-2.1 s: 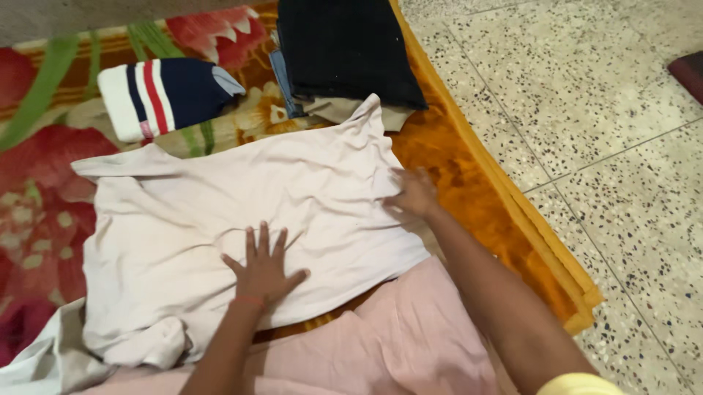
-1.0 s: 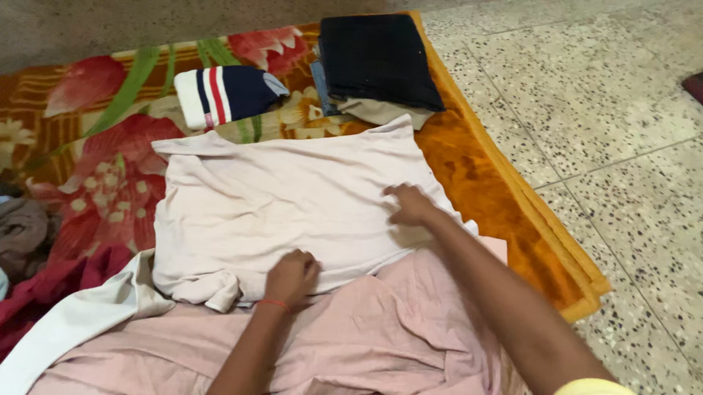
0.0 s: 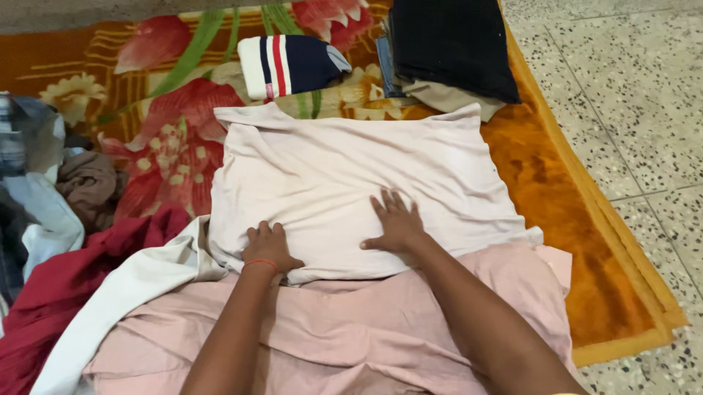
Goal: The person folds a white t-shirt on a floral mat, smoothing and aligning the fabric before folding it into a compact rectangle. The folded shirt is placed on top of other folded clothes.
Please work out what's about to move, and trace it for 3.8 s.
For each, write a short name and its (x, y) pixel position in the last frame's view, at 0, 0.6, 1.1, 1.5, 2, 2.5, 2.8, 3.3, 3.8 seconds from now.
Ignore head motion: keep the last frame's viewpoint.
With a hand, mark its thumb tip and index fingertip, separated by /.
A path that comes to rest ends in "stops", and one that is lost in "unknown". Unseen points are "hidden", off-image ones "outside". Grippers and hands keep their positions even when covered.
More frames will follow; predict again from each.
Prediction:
left hand: (302, 266)/(279, 231) (300, 260)/(272, 205) (299, 261)/(271, 204) (301, 260)/(271, 202) (299, 259)/(272, 203) (292, 265)/(270, 223) (291, 272)/(274, 228) (293, 274)/(280, 220) (296, 273)/(280, 220)
right hand: (363, 250)/(373, 198) (359, 248)/(377, 200) (352, 221)/(367, 188) (358, 216)/(373, 187) (312, 243)/(312, 214) (361, 266)/(372, 214) (360, 258)/(373, 209) (361, 262)/(374, 209) (369, 271)/(369, 219)

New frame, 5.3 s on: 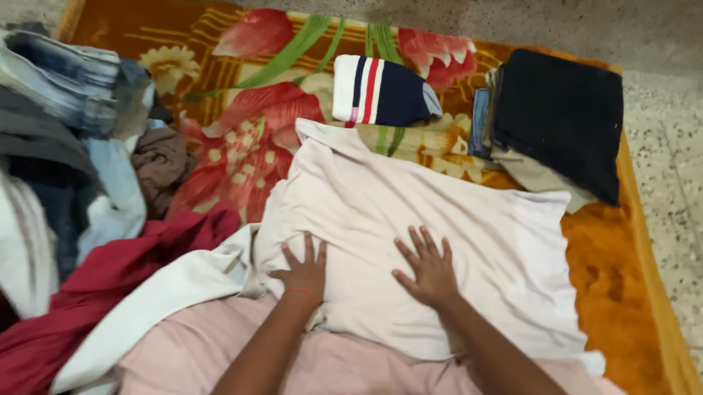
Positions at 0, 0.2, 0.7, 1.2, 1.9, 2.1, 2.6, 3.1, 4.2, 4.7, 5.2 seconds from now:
white t-shirt: (415, 258) (410, 256) (419, 260) (423, 264) (415, 262) (414, 270) (416, 263) (415, 263) (425, 260) (424, 255) (431, 265)
left hand: (318, 294)/(322, 244) (311, 291)/(320, 244) (315, 299)/(323, 243) (319, 300)/(324, 242) (326, 276)/(321, 246) (328, 278)/(320, 257) (330, 283)/(321, 263) (331, 268)/(324, 251) (336, 291)/(336, 240) (347, 292)/(338, 247) (348, 300)/(344, 248)
right hand: (394, 274)/(398, 241) (393, 274)/(395, 243) (394, 274)/(397, 243) (396, 275)/(399, 243) (392, 276)/(395, 243) (393, 286)/(395, 253) (392, 286)/(395, 254) (395, 278)/(397, 246) (405, 292)/(420, 258) (407, 283)/(423, 253) (395, 297)/(407, 260)

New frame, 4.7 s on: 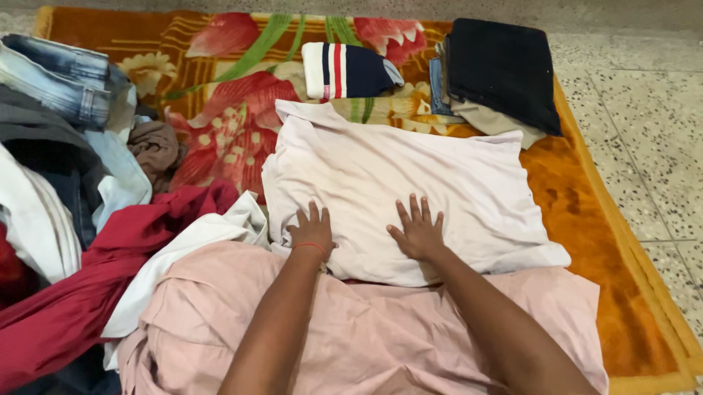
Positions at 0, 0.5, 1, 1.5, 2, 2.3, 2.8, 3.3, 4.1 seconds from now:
white t-shirt: (401, 202) (408, 208) (405, 208) (407, 210) (417, 209) (412, 210) (413, 205) (416, 206) (408, 203)
left hand: (337, 246)/(323, 207) (339, 254)/(328, 208) (342, 250)/(330, 208) (328, 276)/(310, 251) (345, 265)/(330, 248) (329, 264)/(322, 247) (323, 257)/(319, 244) (330, 264)/(321, 245) (338, 279)/(329, 248)
right hand: (389, 228)/(400, 201) (380, 240)/(386, 207) (406, 220)/(426, 193) (388, 295)/(374, 240) (396, 292)/(383, 238) (349, 260)/(355, 210) (419, 260)/(422, 216) (392, 270)/(389, 230) (340, 248)/(348, 216)

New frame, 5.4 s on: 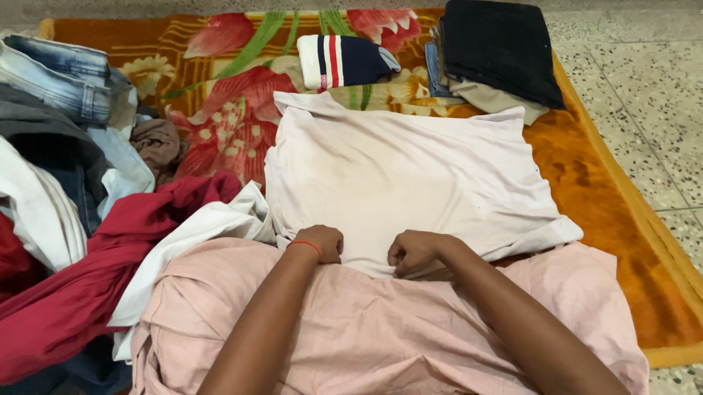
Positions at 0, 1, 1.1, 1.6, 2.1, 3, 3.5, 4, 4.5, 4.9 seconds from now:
left hand: (335, 262)/(337, 254) (325, 257)/(323, 215) (326, 256)/(323, 215) (321, 233)/(322, 226) (326, 231)/(328, 218) (340, 257)/(334, 203) stops
right hand: (398, 275)/(398, 268) (405, 224)/(414, 194) (423, 215)/(438, 191) (387, 247)/(381, 217) (414, 221)/(422, 201) (398, 203)/(405, 182) (379, 214)/(390, 186) (354, 240)/(357, 207) (355, 235)/(358, 203) (405, 202)/(426, 179)

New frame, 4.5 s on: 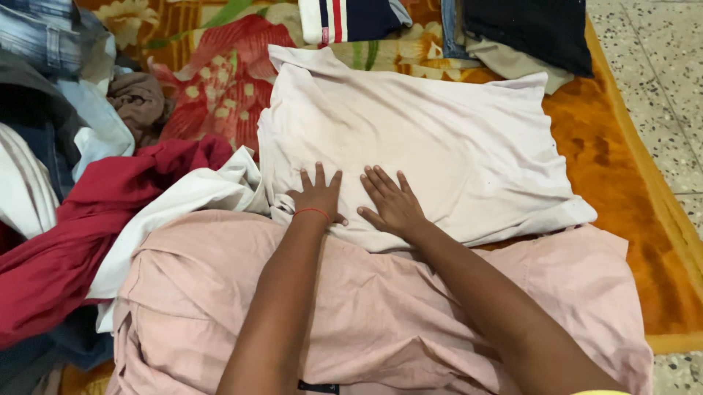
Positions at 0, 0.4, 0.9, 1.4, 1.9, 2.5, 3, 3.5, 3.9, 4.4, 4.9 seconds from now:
left hand: (345, 226)/(340, 169) (346, 227)/(338, 170) (345, 230)/(339, 170) (325, 204)/(301, 170) (318, 201)/(307, 163) (351, 214)/(331, 178) (358, 228)/(342, 177) (358, 222)/(343, 179) (356, 225)/(346, 179) (360, 225)/(348, 178) (342, 205)/(328, 178)
right hand: (360, 209)/(365, 174) (415, 174)/(440, 150) (446, 180)/(454, 164) (512, 200)/(518, 186) (493, 188)/(501, 171) (492, 195)/(502, 167) (473, 209)/(481, 170) (482, 194)/(483, 178) (451, 224)/(438, 182) (437, 211)/(442, 172) (423, 224)/(426, 216)

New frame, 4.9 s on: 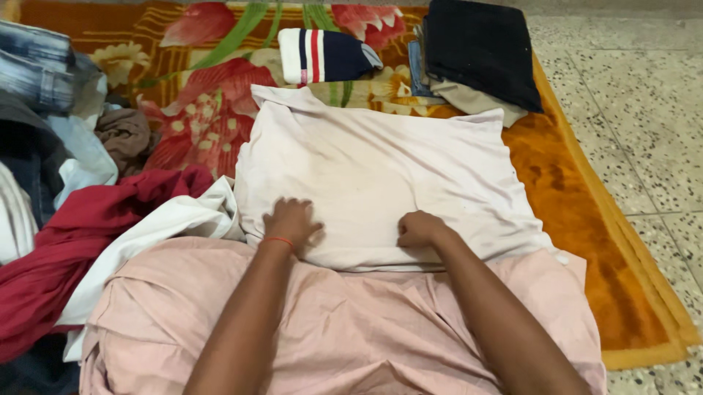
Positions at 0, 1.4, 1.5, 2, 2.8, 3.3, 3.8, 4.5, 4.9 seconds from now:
left hand: (322, 228)/(310, 203) (291, 187)/(288, 181) (298, 189)/(292, 186) (296, 194)/(292, 190) (308, 200)/(303, 200) (307, 196)/(298, 199) (304, 190)/(292, 190) (278, 199)/(276, 184) (272, 197)/(271, 189)
right hand: (401, 246)/(404, 239) (341, 232)/(339, 212) (314, 247)/(317, 224) (330, 242)/(329, 231) (386, 180)/(386, 185) (371, 205)/(375, 179) (373, 169)/(366, 149) (383, 224)/(374, 197) (387, 230)/(371, 205)

